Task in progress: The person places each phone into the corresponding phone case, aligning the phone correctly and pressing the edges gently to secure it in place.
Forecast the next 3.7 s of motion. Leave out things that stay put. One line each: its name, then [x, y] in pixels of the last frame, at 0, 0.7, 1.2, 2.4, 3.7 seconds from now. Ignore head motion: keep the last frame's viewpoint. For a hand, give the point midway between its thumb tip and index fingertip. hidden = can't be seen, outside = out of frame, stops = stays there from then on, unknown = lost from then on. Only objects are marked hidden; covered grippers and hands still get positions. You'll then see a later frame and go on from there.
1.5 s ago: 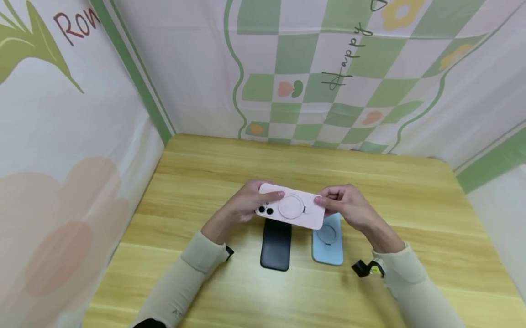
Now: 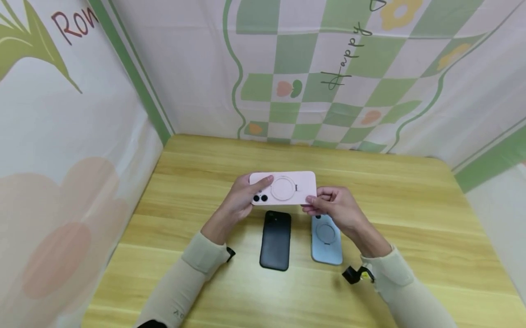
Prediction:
phone in pink case: [283, 188] [284, 177] [280, 191] [241, 211] [235, 224]
left hand: [283, 176] [286, 176] [285, 187] [247, 202] [241, 216]
right hand: [317, 200] [314, 196] [303, 188] [260, 218] [255, 233]

